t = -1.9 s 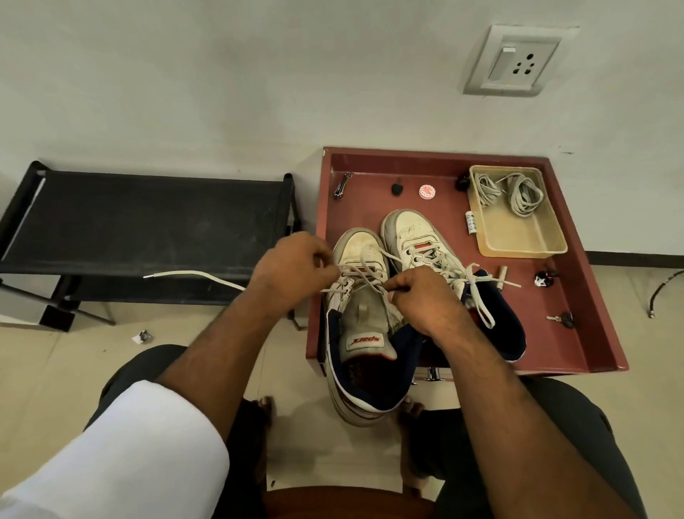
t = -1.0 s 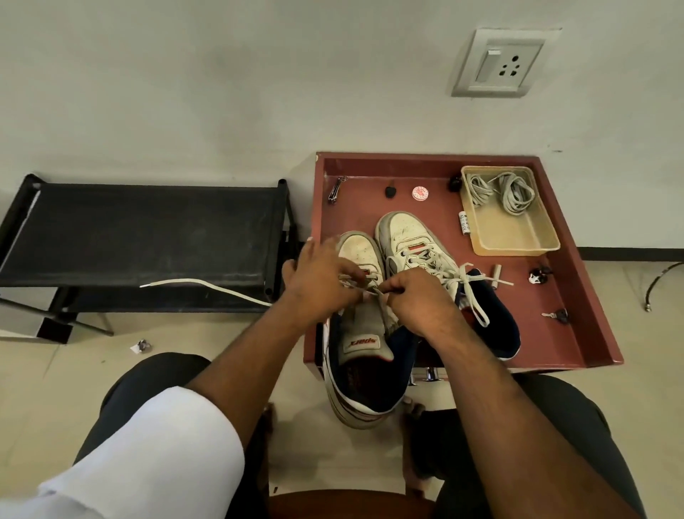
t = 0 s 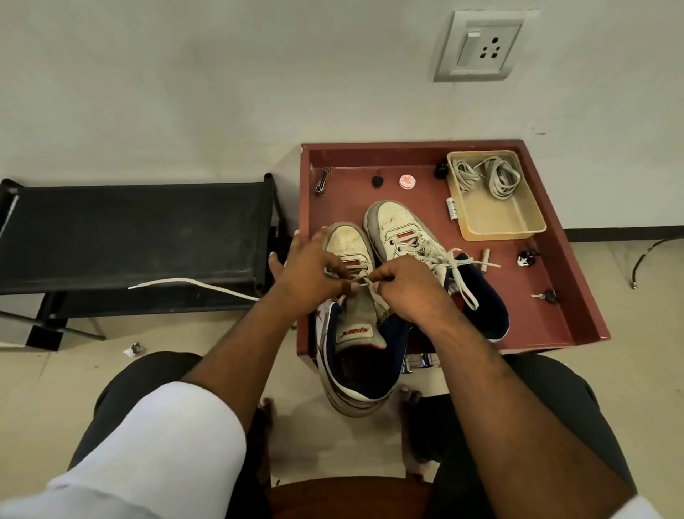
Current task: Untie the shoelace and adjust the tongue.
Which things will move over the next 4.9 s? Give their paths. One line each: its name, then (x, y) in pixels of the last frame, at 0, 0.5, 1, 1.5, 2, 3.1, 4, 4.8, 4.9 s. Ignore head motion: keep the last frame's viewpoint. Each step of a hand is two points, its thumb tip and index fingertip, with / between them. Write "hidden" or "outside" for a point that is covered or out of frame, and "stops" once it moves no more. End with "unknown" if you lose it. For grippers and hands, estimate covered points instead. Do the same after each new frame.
white shoelace: (356, 278) (280, 269) (350, 276) (335, 274) (329, 270) (335, 277) (350, 270) (335, 267) (336, 267)
left hand: (356, 288)/(354, 280) (158, 238)/(151, 249) (345, 267)/(330, 285) (324, 279)/(323, 287) (318, 281)/(319, 285) (321, 282)/(322, 284) (341, 267)/(349, 254) (326, 245)/(342, 248) (326, 243)/(340, 243)
right hand: (377, 282)/(366, 275) (377, 285)/(367, 276) (374, 276)/(364, 270) (345, 280)/(338, 276) (335, 277)/(331, 275) (343, 293)/(342, 291) (359, 284)/(362, 272) (359, 288)/(361, 271) (357, 270)/(362, 272)

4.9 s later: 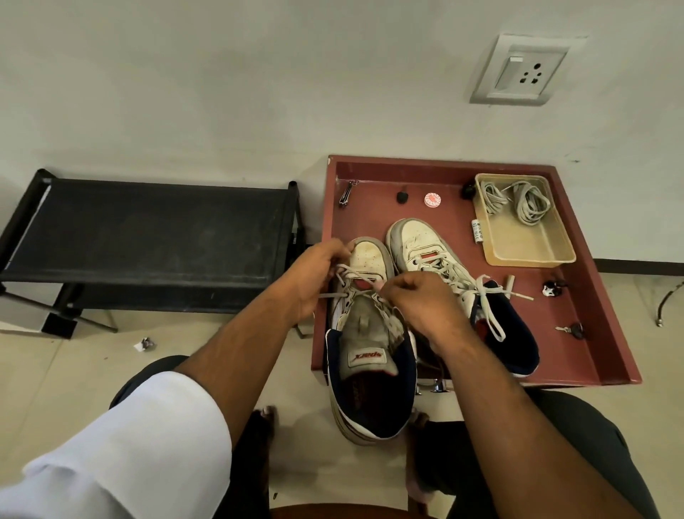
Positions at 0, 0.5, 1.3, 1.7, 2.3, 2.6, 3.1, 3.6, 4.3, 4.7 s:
white shoelace: (357, 281) (373, 279) (388, 282) (378, 276) (398, 273) (380, 276) (394, 273) (444, 254) (379, 268) (349, 259)
left hand: (349, 256)/(363, 257) (363, 283)/(361, 248) (364, 282)/(360, 263) (357, 280)/(357, 260) (359, 279)/(358, 255) (355, 279)/(355, 256) (358, 278)/(356, 256) (356, 277)/(355, 256) (348, 276)/(347, 279) (317, 249)/(290, 232)
right hand: (378, 286)/(384, 289) (398, 273)/(391, 265) (426, 227)/(429, 235) (399, 281)/(388, 276) (438, 256)/(430, 245) (399, 285)/(394, 280) (418, 276)/(405, 255) (513, 217)/(511, 216) (387, 303)/(379, 277) (394, 297)/(382, 277)

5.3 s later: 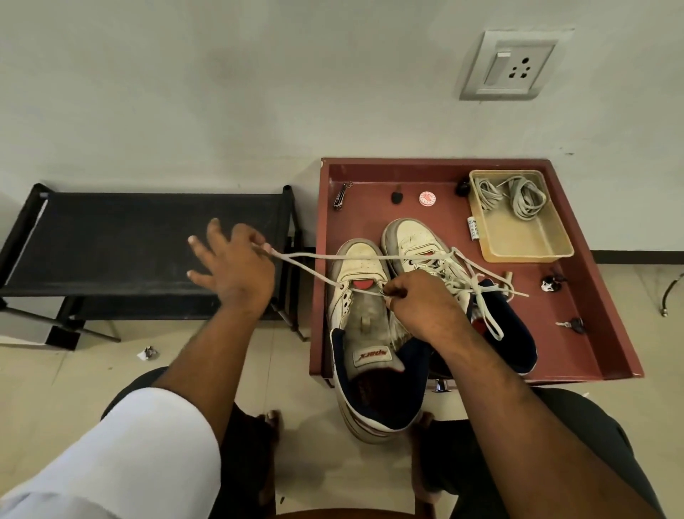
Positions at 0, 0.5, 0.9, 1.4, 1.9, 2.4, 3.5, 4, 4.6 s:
white and navy sneaker: (373, 340) (372, 340) (372, 342) (372, 341) (370, 341) (371, 340) (379, 370) stops
white shoelace: (326, 260) (326, 263) (340, 259) (327, 260) (335, 259) (358, 260) (427, 199) outside outside
left hand: (267, 243)/(260, 238) (273, 249)/(269, 249) (345, 286)/(341, 282) (278, 248)/(268, 241) (292, 256)/(292, 255) (344, 267)/(340, 268) (413, 68)/(368, 3) (494, 175)/(465, 123) (619, 254)/(609, 232)
right hand: (393, 298)/(383, 286) (394, 298)/(381, 286) (396, 297)/(383, 286) (395, 297)/(381, 288) (392, 296)/(381, 287) (389, 298)/(382, 292) (391, 246)/(372, 237) (648, 118)/outside outside

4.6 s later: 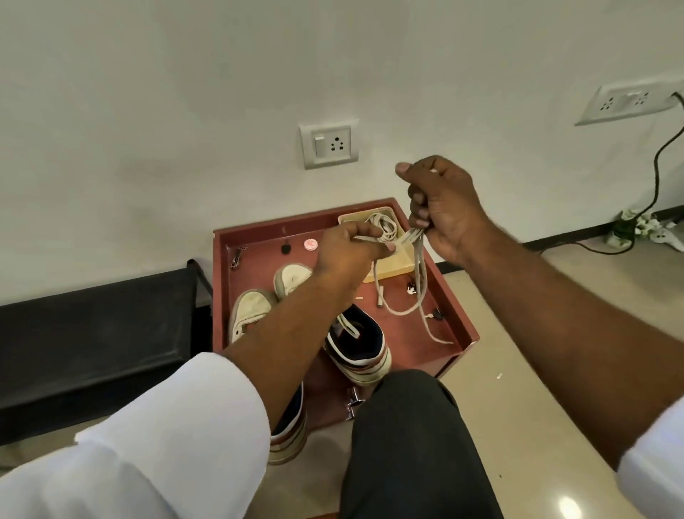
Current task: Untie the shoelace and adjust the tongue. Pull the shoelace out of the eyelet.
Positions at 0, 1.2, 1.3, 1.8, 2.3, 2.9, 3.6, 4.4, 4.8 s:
white and navy sneaker: (254, 326) (245, 340) (247, 334) (236, 322) stops
white and navy sneaker: (342, 326) (342, 326) (342, 326) (328, 326) (328, 325) (323, 326) stops
white shoelace: (415, 268) (384, 294) stops
white shoelace: (346, 324) (346, 324) (346, 324) (319, 300) (322, 297) (301, 297) (302, 301) (290, 304) (284, 305)
left hand: (393, 253)/(382, 240) (283, 331)/(280, 305) (288, 329)/(281, 303) (329, 326)/(331, 308) (329, 330)/(337, 316) (168, 296)/(158, 290) (317, 313)/(318, 303) (204, 294)/(208, 306) (260, 301)/(247, 280)
right hand: (396, 172)/(418, 181) (343, 303)/(331, 294) (346, 300)/(334, 291) (335, 304)/(329, 300) (331, 292)/(334, 289) (402, 258)/(402, 256) (319, 312)/(319, 301) (387, 266)/(388, 260) (329, 319)/(343, 296)

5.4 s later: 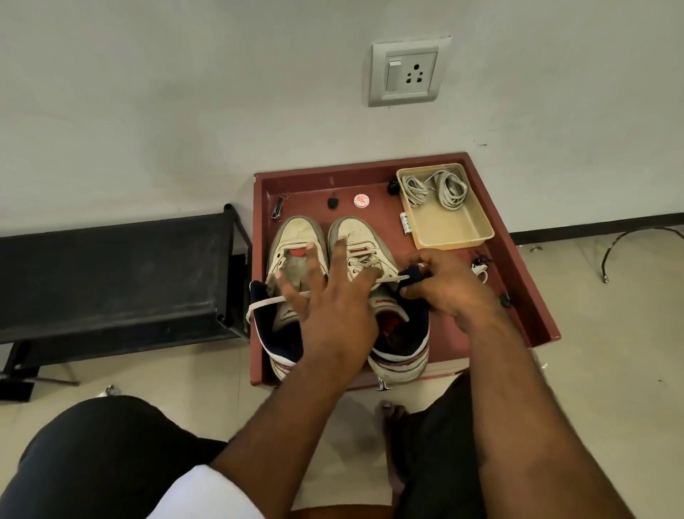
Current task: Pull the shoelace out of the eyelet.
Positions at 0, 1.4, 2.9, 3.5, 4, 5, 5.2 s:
white and navy sneaker: (382, 300) (374, 301) (355, 299) (360, 295) (363, 294) (371, 307) (370, 307)
white shoelace: (375, 273) (364, 280) (351, 276) (352, 277) (366, 269) (371, 280) (362, 278)
left hand: (366, 296)/(379, 257) (362, 292)/(358, 266) (340, 284)/(336, 289) (341, 286)/(333, 289) (358, 282)/(354, 284) (363, 292)/(365, 287) (354, 267)/(350, 256)
right hand: (401, 298)/(399, 270) (387, 308)/(371, 280) (355, 301)/(350, 282) (353, 297)/(349, 286) (397, 256)/(416, 229) (381, 302)/(375, 294) (381, 300)/(377, 295)

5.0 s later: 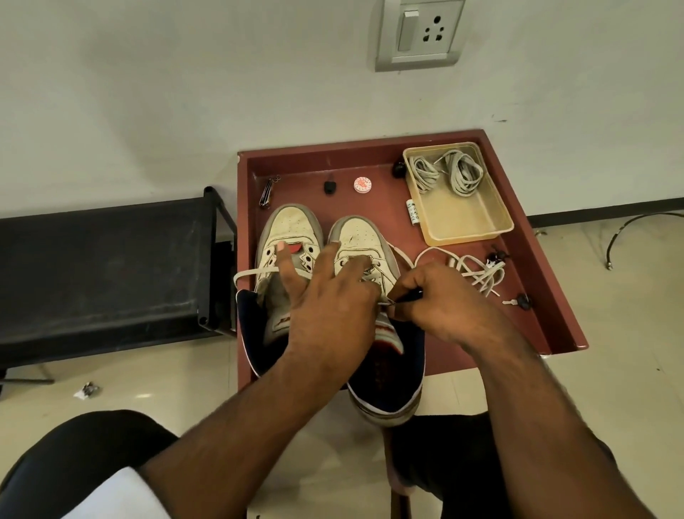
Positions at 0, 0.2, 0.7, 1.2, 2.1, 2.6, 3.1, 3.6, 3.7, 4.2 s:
white shoelace: (379, 287) (369, 286) (355, 282) (383, 289) (374, 283) (348, 280) (355, 278) (374, 280) (374, 279) (380, 280)
left hand: (369, 302)/(371, 295) (360, 274)/(354, 258) (319, 250)/(323, 233) (379, 277)/(382, 267) (372, 292)/(376, 276) (305, 236)/(266, 179) (368, 296)/(351, 304) (359, 287)/(345, 290) stops
right hand: (390, 311)/(383, 301) (390, 309)/(386, 303) (394, 308)/(387, 300) (390, 299)/(384, 293) (389, 300)/(384, 294) (373, 299)/(366, 279) (365, 295)/(360, 279) (404, 262)/(402, 249) (390, 275)/(379, 237) (421, 250)/(421, 236)

